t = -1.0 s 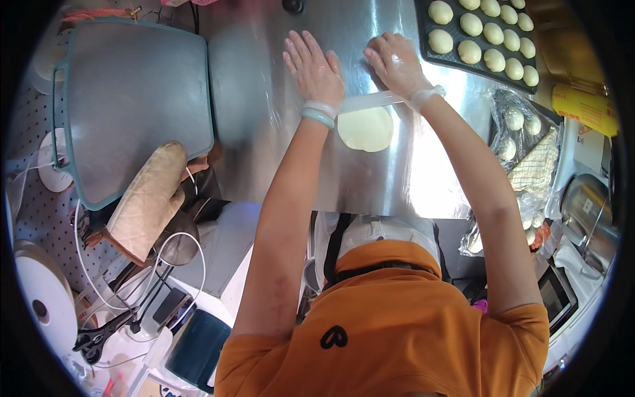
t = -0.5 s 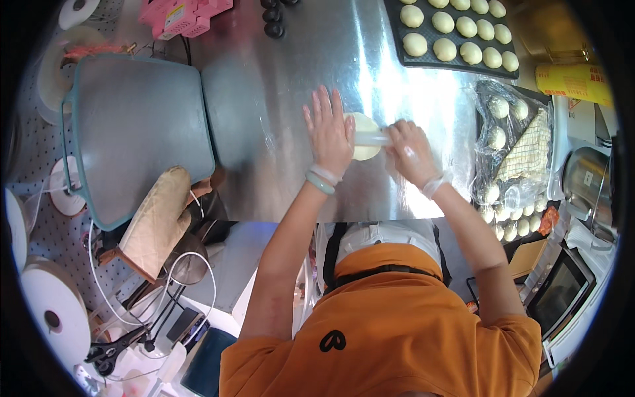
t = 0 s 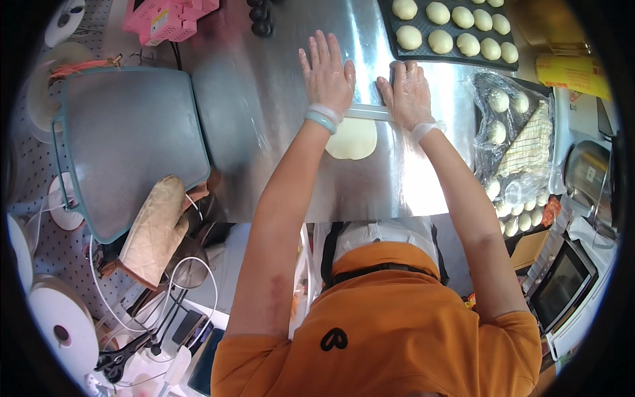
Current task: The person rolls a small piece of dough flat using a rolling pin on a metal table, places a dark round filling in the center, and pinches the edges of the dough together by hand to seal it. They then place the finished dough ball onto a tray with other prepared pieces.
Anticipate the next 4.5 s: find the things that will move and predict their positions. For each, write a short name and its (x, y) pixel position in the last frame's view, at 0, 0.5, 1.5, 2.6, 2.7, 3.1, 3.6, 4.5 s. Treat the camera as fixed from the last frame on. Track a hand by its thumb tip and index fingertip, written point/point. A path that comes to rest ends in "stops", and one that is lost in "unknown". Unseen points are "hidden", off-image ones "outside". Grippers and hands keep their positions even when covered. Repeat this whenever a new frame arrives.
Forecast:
translucent white rolling pin: (367, 112) (356, 129) (342, 157) (371, 161) (372, 157) (401, 93) (404, 99) (404, 99)
left hand: (350, 62)/(330, 35) (354, 77)/(342, 44) (324, 127)/(310, 93) (359, 170)/(332, 143) (336, 168)/(308, 143) (362, 173)/(355, 142) (336, 171)/(319, 141) (344, 159)/(343, 150)
right hand: (381, 80)/(394, 65) (380, 147)/(379, 131) (372, 162)/(359, 144) (393, 155)/(387, 137) (402, 153)/(399, 139) (415, 113)/(421, 98) (367, 162)/(359, 151) (360, 156)/(351, 146)

